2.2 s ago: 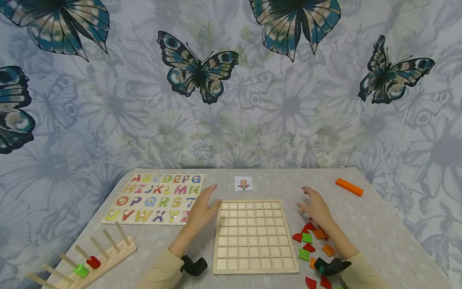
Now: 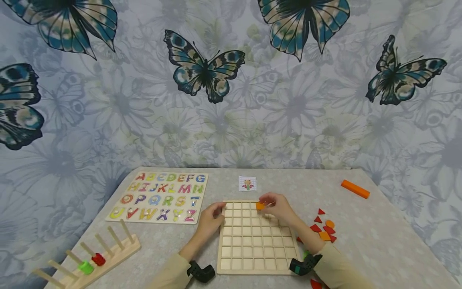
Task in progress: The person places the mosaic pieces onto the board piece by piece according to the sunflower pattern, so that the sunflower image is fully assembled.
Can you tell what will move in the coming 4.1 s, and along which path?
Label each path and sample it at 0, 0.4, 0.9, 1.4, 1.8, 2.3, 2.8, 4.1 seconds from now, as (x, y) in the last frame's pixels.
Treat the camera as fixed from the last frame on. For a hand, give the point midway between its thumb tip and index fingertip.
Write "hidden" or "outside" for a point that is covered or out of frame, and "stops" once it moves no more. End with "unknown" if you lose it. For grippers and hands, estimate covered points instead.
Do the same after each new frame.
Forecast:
red triangle tile: (321, 211) (321, 211) (321, 211) (321, 211) (321, 211) (321, 211) (320, 209) (271, 208)
right hand: (254, 205) (250, 210) (249, 210) (259, 202) (284, 199) (312, 207) (312, 207) (261, 207)

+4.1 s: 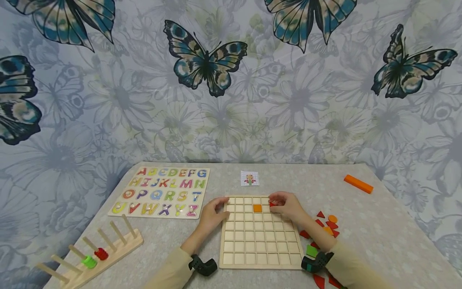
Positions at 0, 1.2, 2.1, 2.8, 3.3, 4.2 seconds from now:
red triangle tile: (320, 214) (320, 214) (320, 214) (320, 215) (314, 210) (254, 203)
right hand: (263, 203) (259, 203) (304, 204) (311, 211) (306, 207) (247, 200)

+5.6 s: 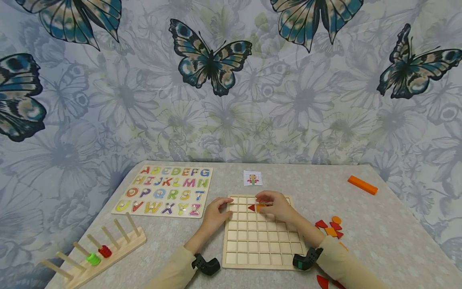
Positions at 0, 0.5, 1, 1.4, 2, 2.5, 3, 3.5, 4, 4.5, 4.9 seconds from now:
orange round tile: (336, 220) (336, 220) (336, 220) (337, 218) (307, 211) (266, 215) (261, 216) stops
right hand: (251, 203) (292, 203) (328, 214) (328, 215) (298, 209) (258, 213) (253, 215) (267, 210) (302, 215) (322, 229) (321, 230)

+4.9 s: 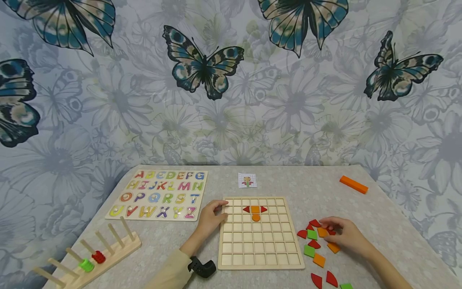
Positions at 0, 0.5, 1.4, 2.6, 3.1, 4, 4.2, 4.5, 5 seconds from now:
orange square tile: (323, 232) (291, 219) (265, 217) stops
orange square tile: (334, 247) (334, 247) (334, 247) (334, 247) (314, 233) (250, 216) stops
right hand: (314, 229) (284, 216) (259, 215) (325, 242) (305, 230) (242, 215) (240, 216) (241, 216) (276, 212)

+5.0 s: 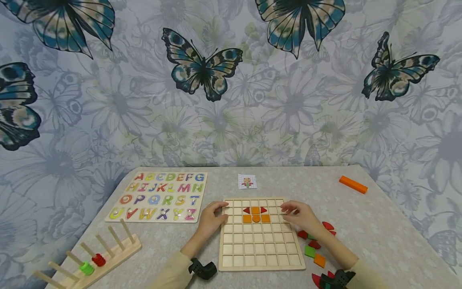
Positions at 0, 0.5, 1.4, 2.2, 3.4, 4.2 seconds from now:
red triangle tile: (333, 233) (332, 232) (312, 229) (267, 227) stops
right hand: (276, 212) (316, 226) (305, 226) (257, 225) (296, 223) (297, 223)

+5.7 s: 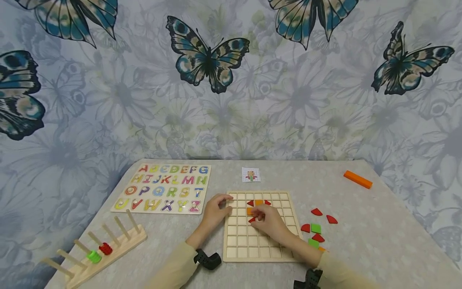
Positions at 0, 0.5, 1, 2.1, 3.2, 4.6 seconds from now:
orange square tile: (322, 250) (322, 250) (322, 250) (312, 238) (261, 221) (261, 221)
right hand: (244, 219) (246, 219) (289, 223) (303, 234) (253, 218) (311, 226)

